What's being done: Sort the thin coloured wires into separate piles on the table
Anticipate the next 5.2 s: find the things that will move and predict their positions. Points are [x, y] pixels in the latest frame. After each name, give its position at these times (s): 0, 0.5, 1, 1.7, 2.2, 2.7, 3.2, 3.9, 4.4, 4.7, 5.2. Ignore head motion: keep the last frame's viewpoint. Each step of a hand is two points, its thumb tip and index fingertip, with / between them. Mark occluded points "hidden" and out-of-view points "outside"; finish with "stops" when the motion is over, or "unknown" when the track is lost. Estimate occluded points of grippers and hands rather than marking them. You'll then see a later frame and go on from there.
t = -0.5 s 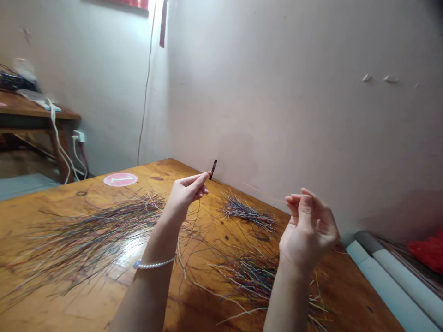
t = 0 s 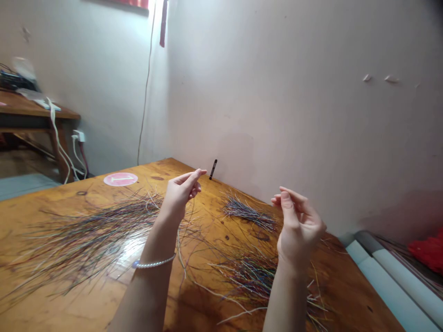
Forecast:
thin orange-yellow wire: [239, 189] [215, 180] [231, 190] [245, 214] [243, 213] [240, 210] [243, 201] [245, 198] [244, 201] [245, 202] [243, 199]
left hand: [203, 172]/[207, 173] [203, 174]/[207, 177] [219, 184]/[222, 191] [246, 218]/[239, 232] [245, 217]/[238, 230] [242, 215]/[240, 221] [239, 199]/[243, 201] [243, 199]/[243, 200] [242, 198]/[242, 200] stops
right hand: [285, 194]/[281, 192] [268, 205]/[285, 185] [249, 205]/[250, 195] [250, 214]/[245, 207] [246, 213]/[241, 210] [247, 209]/[241, 213] [248, 206]/[242, 206] [250, 206]/[244, 205] [252, 201]/[250, 195] [255, 202]/[253, 200] [250, 202]/[244, 197]

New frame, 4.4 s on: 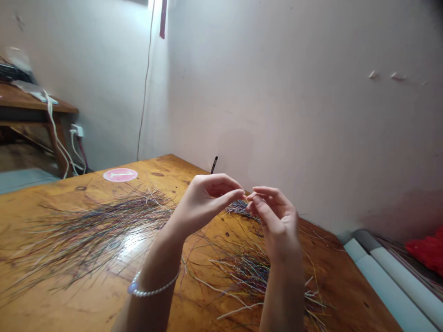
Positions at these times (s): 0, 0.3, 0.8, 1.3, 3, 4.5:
right hand: [255, 198]/[253, 192] [258, 200]/[256, 197] [253, 199]/[247, 194] [252, 199]/[249, 198] [224, 218]/[221, 217] [221, 227]/[222, 226]

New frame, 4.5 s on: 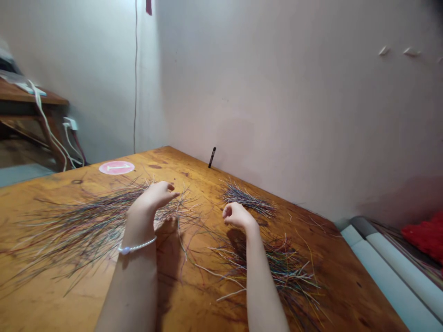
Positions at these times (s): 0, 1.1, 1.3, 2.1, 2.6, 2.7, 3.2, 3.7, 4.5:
thin orange-yellow wire: hidden [247, 190] [251, 187] [250, 180] [248, 184] [248, 183] stops
left hand: [180, 195]/[176, 196] [247, 196]/[248, 199] [247, 196]/[248, 198] [246, 189]/[245, 193] [244, 185]/[245, 188] [244, 185]/[245, 189] [245, 188]/[245, 191] [246, 188]/[247, 191] [242, 183]/[244, 185]
right hand: [219, 217]/[220, 216] [247, 189]/[252, 186] [256, 186]/[256, 182] [259, 183]/[259, 182] [251, 185]/[251, 183] [251, 184]/[250, 182] [249, 184]/[248, 181] [247, 186]/[253, 172] [251, 184]/[257, 172]

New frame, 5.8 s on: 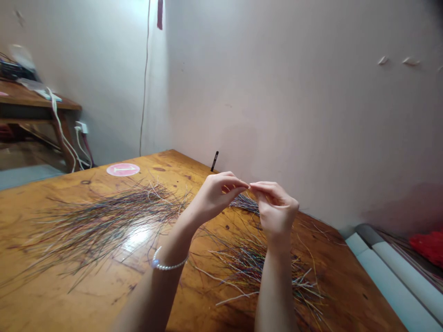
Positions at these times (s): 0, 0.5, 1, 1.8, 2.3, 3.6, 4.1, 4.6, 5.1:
thin orange-yellow wire: [249, 186] [249, 185] [245, 177] [266, 180] [253, 183] [252, 185] [256, 188] [253, 190] [258, 186]
left hand: [245, 189]/[250, 191] [246, 187]/[249, 188] [211, 164]/[216, 160] [194, 164]/[199, 156] [220, 170]/[228, 172] [251, 180]/[258, 185] [258, 190]/[258, 194] [257, 191]/[254, 203] [259, 185]/[263, 185]
right hand: [254, 188]/[250, 188] [255, 188]/[251, 186] [269, 185]/[267, 183] [280, 184]/[279, 182] [268, 185]/[267, 184] [260, 188]/[259, 187] [262, 188]/[262, 188] [259, 191]/[255, 192] [263, 188]/[263, 188]

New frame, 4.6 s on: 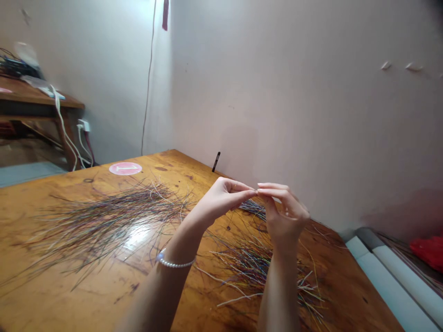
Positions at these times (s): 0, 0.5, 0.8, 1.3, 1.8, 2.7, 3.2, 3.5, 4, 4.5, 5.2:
thin orange-yellow wire: [257, 192] [262, 187] [265, 187] [261, 186] [260, 187] [253, 186] [255, 189] [250, 189] [242, 197] [241, 196] [249, 190]
left hand: [261, 192]/[258, 204] [263, 187]/[267, 186] [266, 188]/[270, 184] [264, 188]/[263, 186] [264, 189]/[259, 190] [255, 185]/[252, 190] [254, 186]/[254, 189] [244, 181]/[245, 189] [242, 194]/[243, 206] [239, 194]/[240, 208] [233, 190]/[228, 207]
right hand: [263, 193]/[259, 194] [267, 190]/[268, 190] [269, 187]/[273, 188] [265, 184]/[269, 187] [262, 186]/[264, 185] [257, 188]/[256, 184] [259, 187]/[256, 191] [257, 189]/[254, 192] [250, 195]/[244, 200] [250, 195]/[243, 202] [269, 189]/[264, 194]

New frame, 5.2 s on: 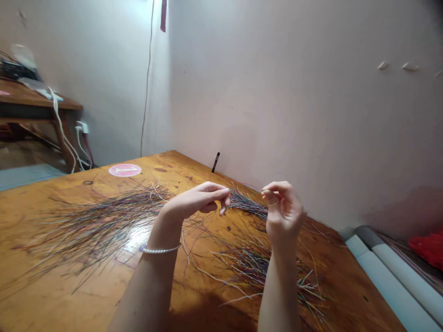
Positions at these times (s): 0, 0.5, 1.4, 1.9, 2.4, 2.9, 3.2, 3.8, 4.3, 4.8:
thin orange-yellow wire: [249, 190] [267, 169] [254, 201] [252, 201] [249, 193] [232, 189] hidden hidden hidden hidden
left hand: [233, 191]/[228, 208] [220, 176]/[218, 181] [256, 207]/[247, 227] [250, 204]/[245, 215] [246, 196]/[240, 207] [232, 190]/[224, 197] [206, 187]/[200, 193] [176, 179]/[164, 176] [166, 150]/[158, 145] [206, 160]/[201, 155]
right hand: [269, 189]/[264, 195] [287, 185]/[284, 189] [258, 200]/[256, 204] [254, 195]/[254, 201] [257, 187]/[256, 191] [256, 179]/[254, 184] [257, 182]/[257, 184] [254, 184]/[254, 184] [251, 183]/[251, 181] [220, 198]/[215, 191]

